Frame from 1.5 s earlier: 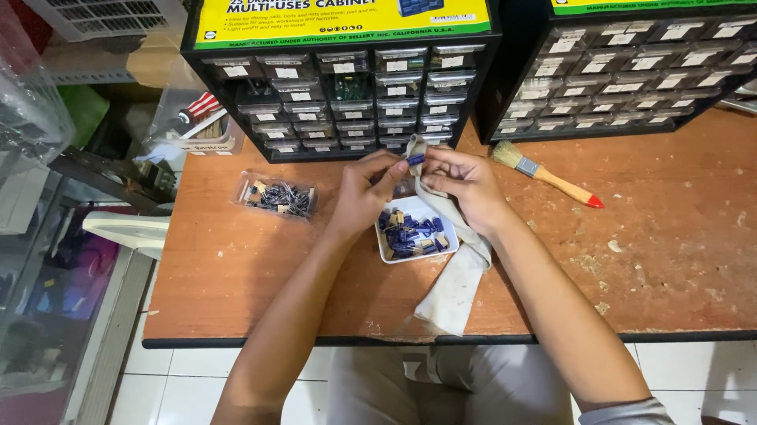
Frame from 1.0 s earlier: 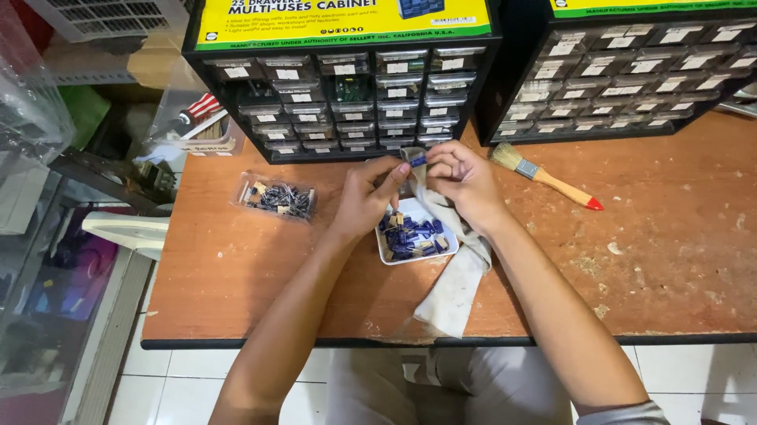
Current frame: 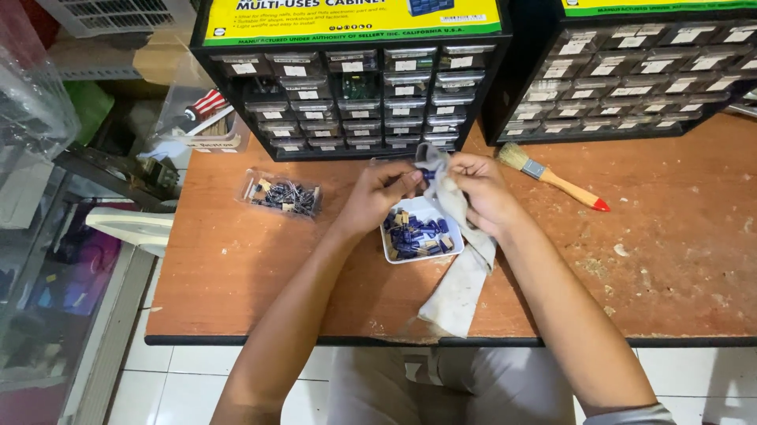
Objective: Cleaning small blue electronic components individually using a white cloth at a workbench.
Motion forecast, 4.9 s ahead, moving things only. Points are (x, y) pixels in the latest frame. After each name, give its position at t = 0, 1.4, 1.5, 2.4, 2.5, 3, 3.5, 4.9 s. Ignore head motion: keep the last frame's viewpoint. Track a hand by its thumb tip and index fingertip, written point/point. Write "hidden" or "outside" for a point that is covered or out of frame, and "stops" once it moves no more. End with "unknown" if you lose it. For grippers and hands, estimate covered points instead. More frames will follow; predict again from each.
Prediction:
left hand: (421, 172)/(423, 189) (416, 171)/(419, 176) (415, 172)/(420, 171) (418, 175)/(422, 168) (416, 173)/(421, 166) (416, 174)/(421, 170) (418, 173)/(422, 169) (414, 167)/(417, 163)

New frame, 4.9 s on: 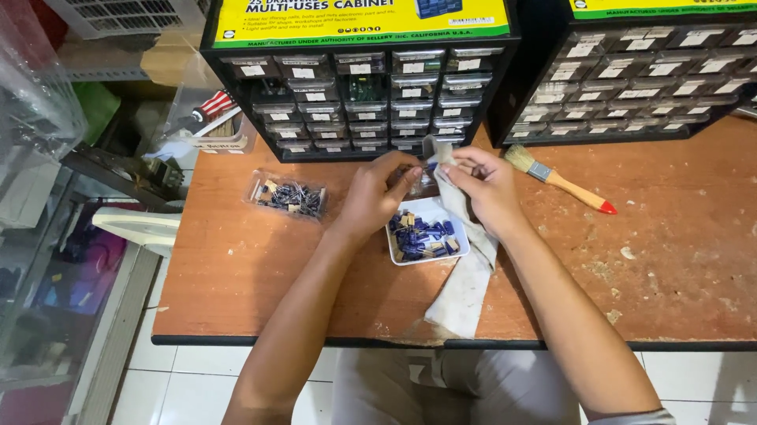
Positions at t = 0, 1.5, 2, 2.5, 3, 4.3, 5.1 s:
small blue capacitor: (431, 168) hidden (422, 171) (411, 167) (405, 153) (422, 180) hidden
left hand: (420, 168)/(422, 165) (430, 181)/(429, 169) (428, 179)/(421, 165) (422, 171)/(424, 159) (414, 161)/(419, 155) (429, 187)/(424, 177) (413, 170)/(414, 163)
right hand: (440, 171)/(443, 156) (437, 171)/(440, 162) (437, 166)/(440, 156) (426, 179)/(431, 163) (436, 172)/(436, 166) (424, 187)/(426, 169) (473, 141)/(475, 135)

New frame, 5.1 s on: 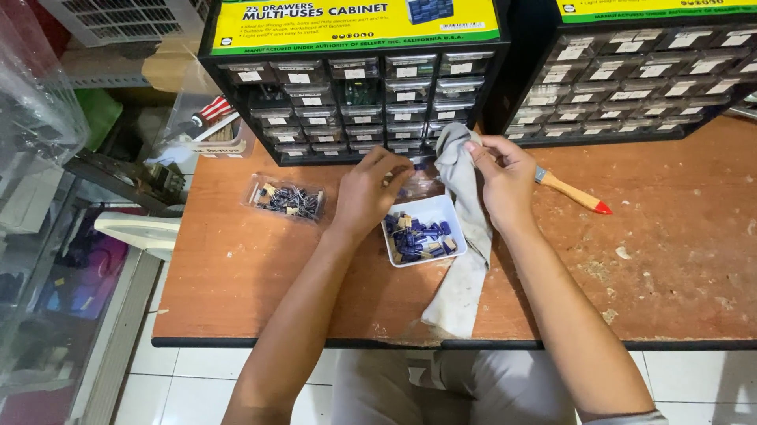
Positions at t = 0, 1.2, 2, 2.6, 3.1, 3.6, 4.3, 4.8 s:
white cloth: (473, 236) (471, 242) (474, 250) (475, 250) (474, 247) (473, 246) (476, 253) (475, 252)
small blue capacitor: hidden (414, 164) hidden hidden (426, 179) (423, 171) (420, 184) (419, 179)
left hand: (410, 172)/(410, 166) (419, 178)/(413, 152) (418, 185)/(417, 171) (415, 190)/(412, 174) (419, 183)/(410, 173) (417, 175)/(419, 165) (413, 183)/(417, 176) (415, 177)/(415, 174)
right hand: (469, 143)/(470, 138) (443, 156)/(444, 147) (426, 174)/(434, 174) (423, 183)/(427, 175) (435, 183)/(431, 170) (433, 177)/(432, 166) (433, 187)/(432, 175) (427, 189)/(427, 171)

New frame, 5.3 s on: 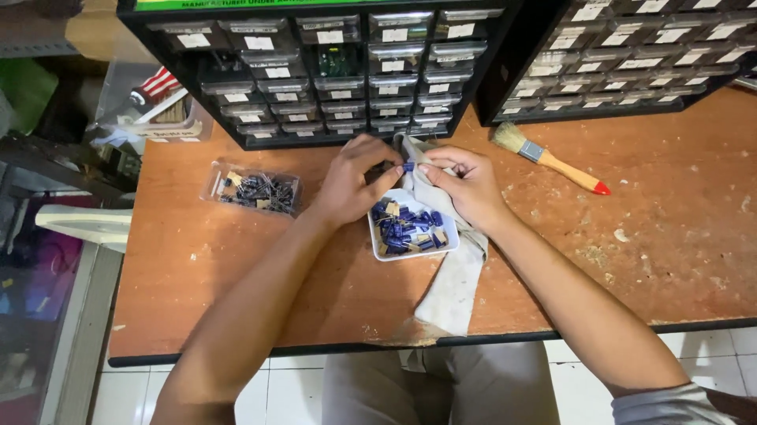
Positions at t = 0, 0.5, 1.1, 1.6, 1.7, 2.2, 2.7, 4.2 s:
small blue capacitor: (408, 166) (408, 166) hidden hidden hidden hidden hidden (393, 152)
right hand: (420, 168)/(422, 152) (417, 172)/(415, 156) (414, 174)/(421, 154) (412, 176)/(418, 158) (418, 175)/(423, 157) (408, 178)/(415, 160) stops

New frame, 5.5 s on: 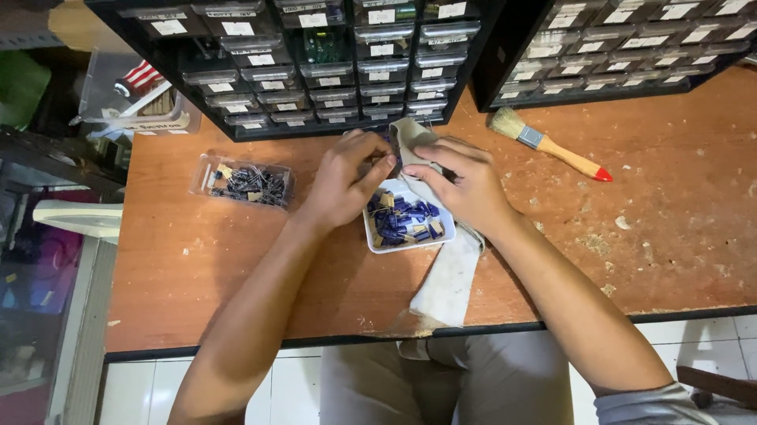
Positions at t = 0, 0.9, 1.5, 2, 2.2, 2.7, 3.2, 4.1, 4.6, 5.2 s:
white cloth: (464, 238) (465, 234) (464, 237) (463, 236) (462, 235) (465, 233) (463, 231) (461, 221) (465, 236) (464, 238)
small blue capacitor: hidden (402, 162) (405, 159) (407, 157) (408, 156) (408, 157) (402, 157) (395, 148) stops
left hand: (393, 154)/(393, 160) (394, 156)/(396, 158) (400, 160)/(388, 127) (405, 160)/(406, 146) (405, 163)/(409, 143) (408, 166)/(406, 144) (404, 163)/(403, 146) (396, 152)/(401, 139) (399, 166)/(410, 161) (409, 161)/(411, 147)
right hand: (405, 167)/(410, 152) (410, 172)/(409, 162) (400, 171)/(410, 152) (411, 160)/(411, 165) (414, 157)/(414, 161) (412, 156)/(421, 170) (408, 159)/(418, 164) (439, 132)/(432, 132) (410, 162)/(418, 159) (410, 161)/(414, 158)

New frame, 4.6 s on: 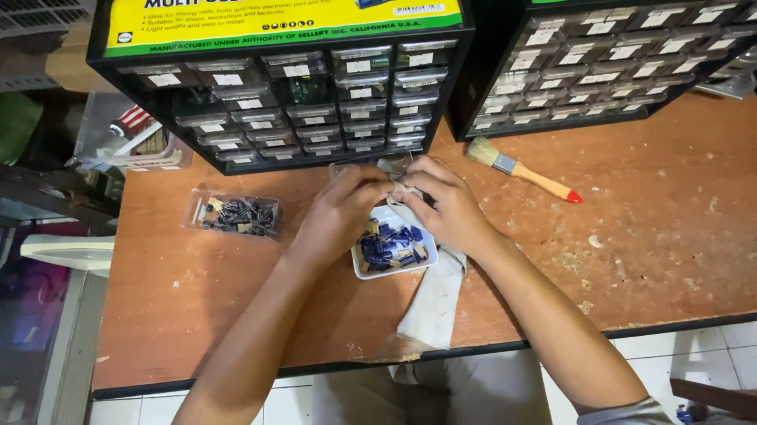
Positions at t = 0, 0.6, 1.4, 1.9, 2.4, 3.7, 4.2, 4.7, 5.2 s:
small blue capacitor: (379, 179) (380, 181) (394, 196) (395, 193) (391, 189) (393, 193) (393, 191) (393, 189) (390, 183)
left hand: (382, 195)/(393, 190) (391, 190)/(393, 177) (384, 199)/(394, 193) (384, 198)/(393, 197) (380, 194)/(386, 191) (382, 196)/(385, 197) (388, 196)/(385, 197) (390, 192)/(399, 180) (389, 189)/(388, 174)
right hand: (393, 191)/(400, 187) (392, 189)/(396, 187) (400, 198)/(406, 205) (399, 199)/(403, 202) (397, 196)/(397, 200) (402, 197)/(398, 194) (395, 197)/(396, 189) (397, 196)/(402, 196) (400, 187)/(399, 191)

